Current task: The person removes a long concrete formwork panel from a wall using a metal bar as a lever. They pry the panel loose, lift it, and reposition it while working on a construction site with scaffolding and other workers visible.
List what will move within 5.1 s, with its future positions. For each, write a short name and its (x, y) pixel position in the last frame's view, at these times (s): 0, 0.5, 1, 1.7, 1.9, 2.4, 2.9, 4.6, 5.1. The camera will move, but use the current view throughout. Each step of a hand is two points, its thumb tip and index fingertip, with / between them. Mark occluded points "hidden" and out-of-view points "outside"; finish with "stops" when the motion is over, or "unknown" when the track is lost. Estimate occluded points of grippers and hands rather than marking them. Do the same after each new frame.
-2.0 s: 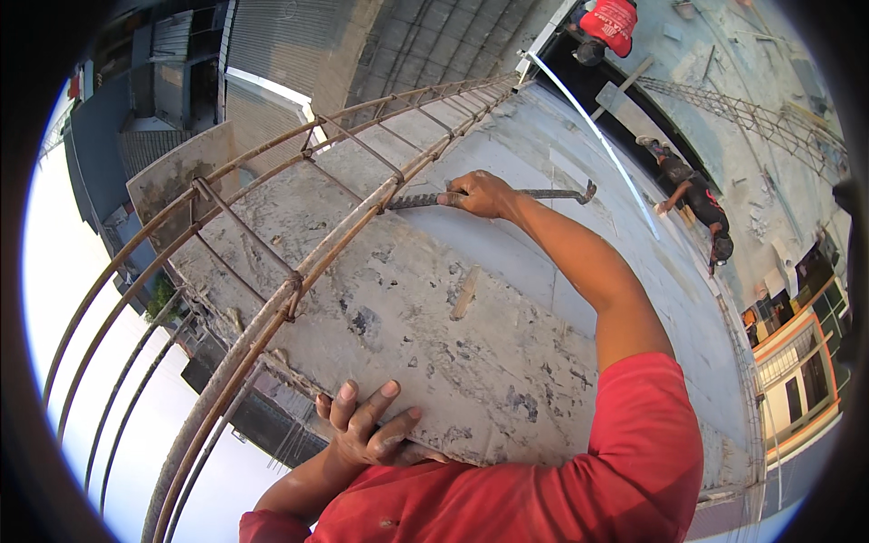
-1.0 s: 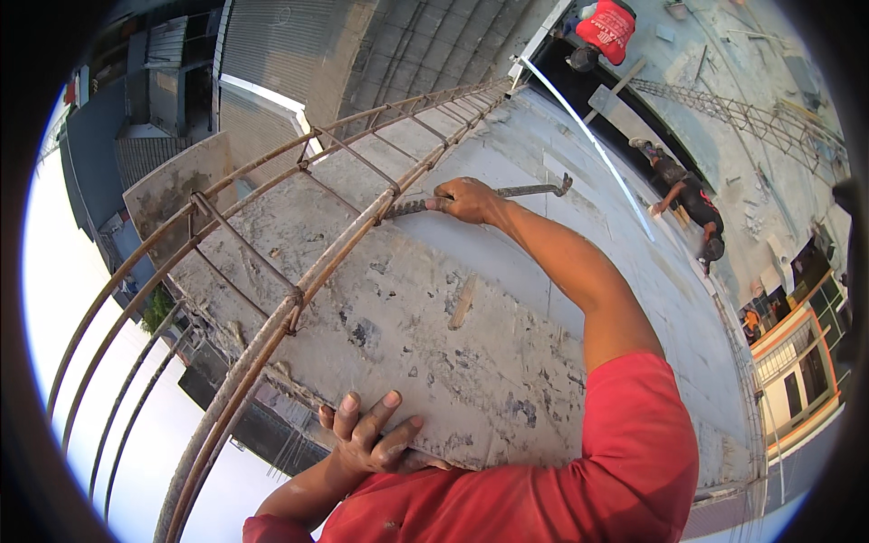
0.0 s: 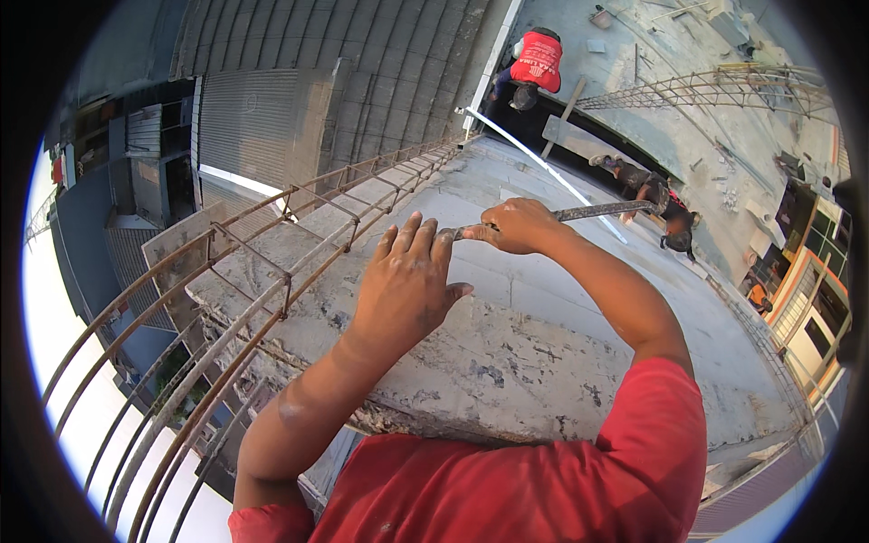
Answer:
hooked rebar crowbar: (540, 220) (502, 252) (484, 228) (480, 234) (472, 235) (453, 232) (470, 248) (477, 247) (447, 249)
left hand: (466, 287)/(447, 235) (445, 274)/(407, 273) (279, 412)/(290, 409) (293, 395)/(318, 376) (293, 398)/(319, 379) (294, 398)/(316, 377) (296, 397)/(315, 376) stops
right hand: (463, 237)/(492, 235) (553, 251)/(569, 238) (560, 229)/(562, 224) (535, 234)/(538, 231) (520, 234)/(522, 230) (486, 232)/(492, 228) (507, 253)/(515, 248) (515, 255)/(522, 248) (469, 255)/(475, 248)

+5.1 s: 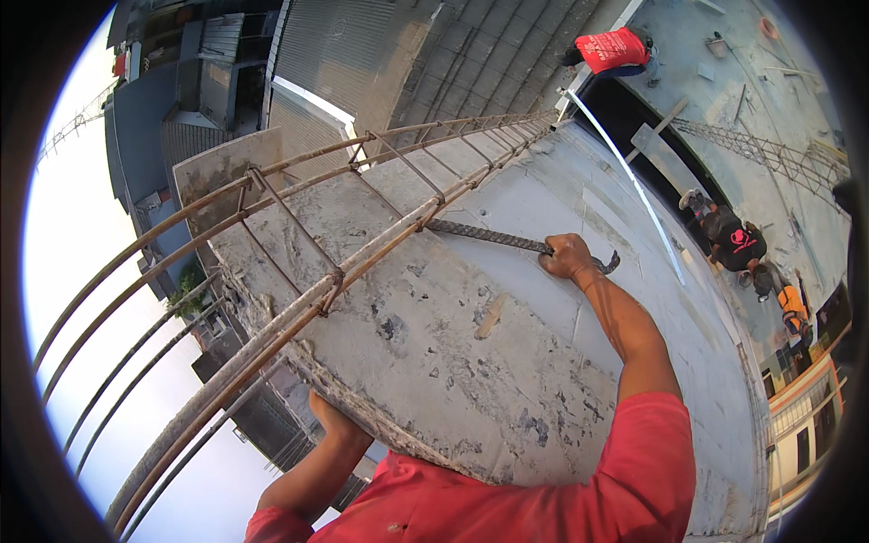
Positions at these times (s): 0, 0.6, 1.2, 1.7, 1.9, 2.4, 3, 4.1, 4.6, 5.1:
hooked rebar crowbar: (521, 243) (530, 250) (517, 241) (515, 242) (533, 256) (545, 261) (559, 197) (681, 401) (713, 484) outside
long grey formwork panel: (482, 373) (482, 373) (482, 373) (482, 373) (490, 371) (497, 378) (498, 378) (482, 447) stops
left hand: (322, 370)/(343, 351) (324, 372)/(344, 355) (326, 369)/(344, 355) (323, 372)/(344, 350) (329, 367)/(343, 354) (322, 365)/(340, 347) (324, 366)/(344, 345) (334, 335)/(359, 319) (350, 401)/(331, 410) (365, 390)/(344, 396)
right hand: (542, 259)/(551, 252) (537, 250)/(553, 261) (515, 238)/(536, 254) (514, 242)/(529, 249) (534, 258)/(549, 263) (553, 268)/(574, 277) (576, 207)/(612, 211) (692, 441)/(722, 452) (651, 539)/(639, 541) outside/(582, 532)

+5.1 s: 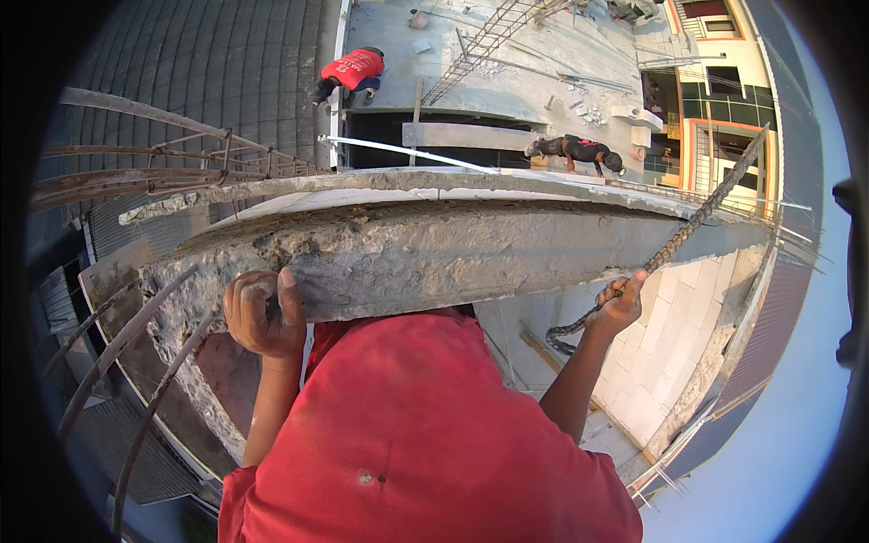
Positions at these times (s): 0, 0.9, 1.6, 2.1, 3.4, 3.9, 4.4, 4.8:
hooked rebar crowbar: (675, 244) (659, 275) (667, 236) (659, 220) (661, 266) (660, 282) (663, 277) (668, 278)
long grey formwork panel: (441, 181) (480, 177) (433, 184) (443, 176) (433, 195) (422, 215) (435, 198) (450, 188)
left hand: (283, 266)/(272, 293) (195, 196)/(186, 205) (304, 212)/(296, 169) (298, 207)/(290, 186) (85, 215)/(82, 213) (117, 247)/(120, 241) (118, 221)/(122, 222) (108, 193)/(113, 196)
right hand: (645, 272)/(620, 286) (624, 276)/(602, 287) (616, 266)/(602, 293) (611, 261)/(601, 289) (619, 272)/(612, 295) (627, 274)/(619, 291) (626, 270)/(613, 291) (617, 273)/(613, 288)

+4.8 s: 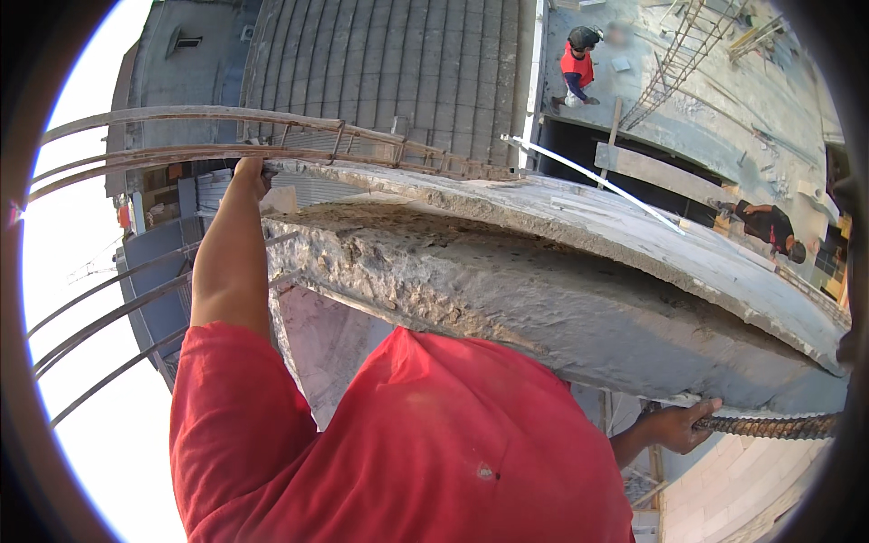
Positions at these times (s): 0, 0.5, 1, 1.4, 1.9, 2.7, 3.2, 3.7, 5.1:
hooked rebar crowbar: (760, 428) (758, 435) (759, 442) (769, 441) (782, 387) (775, 392) (762, 398) (762, 411) (733, 393)
long grey formwork panel: (584, 228) (583, 246) (581, 239) (611, 262) (615, 260) (688, 264) (676, 252) (651, 250) (449, 179)
left hand: (260, 147)/(264, 150) (247, 165)/(258, 149) (251, 152)/(258, 143) (249, 156)/(257, 150) (256, 200)/(260, 185) (521, 212)/(500, 180) (523, 204)/(511, 170) (513, 280)/(521, 184) (159, 425)/(143, 407)
right hand: (714, 394)/(705, 408) (720, 403)/(709, 412) (718, 402)/(706, 411) (709, 408)/(701, 416) (711, 399)/(690, 413) (712, 391)/(689, 400) (714, 390)/(694, 393) (718, 398)/(696, 396) (693, 389)/(664, 404)

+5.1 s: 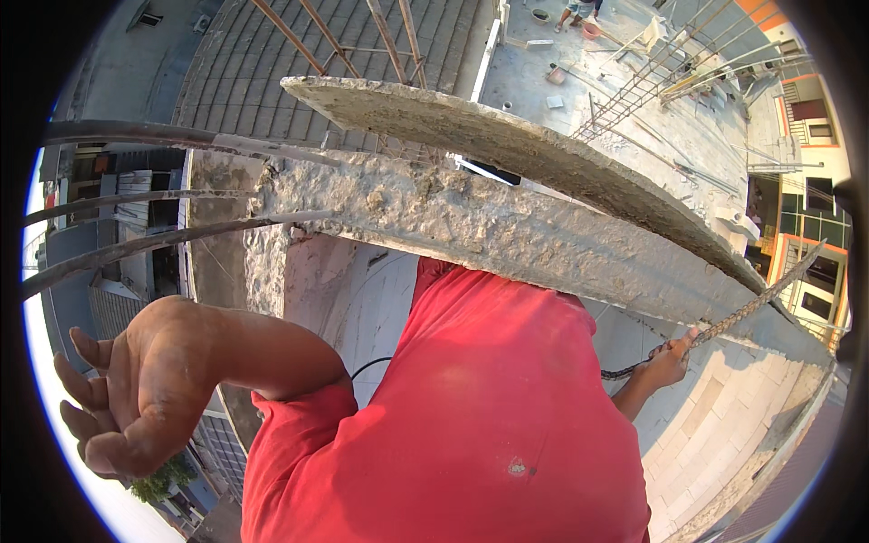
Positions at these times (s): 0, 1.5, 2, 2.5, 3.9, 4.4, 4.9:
hooked rebar crowbar: (726, 322) (766, 252) (647, 259) (765, 58) (781, 370) (618, 261) (608, 261)
right hand: (695, 328)/(672, 349) (726, 332)/(724, 350) (749, 305)/(764, 307) (815, 239)/(821, 256) unknown

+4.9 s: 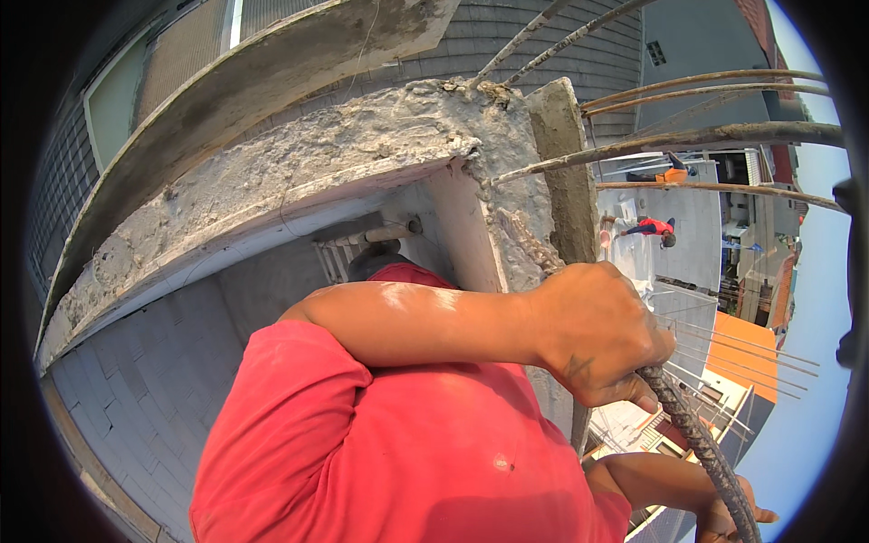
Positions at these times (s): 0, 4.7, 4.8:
hooked rebar crowbar: (672, 400) (708, 328) (715, 323)
left hand: (636, 405)/(621, 348) (620, 299)/(600, 251) (622, 296)/(597, 248)

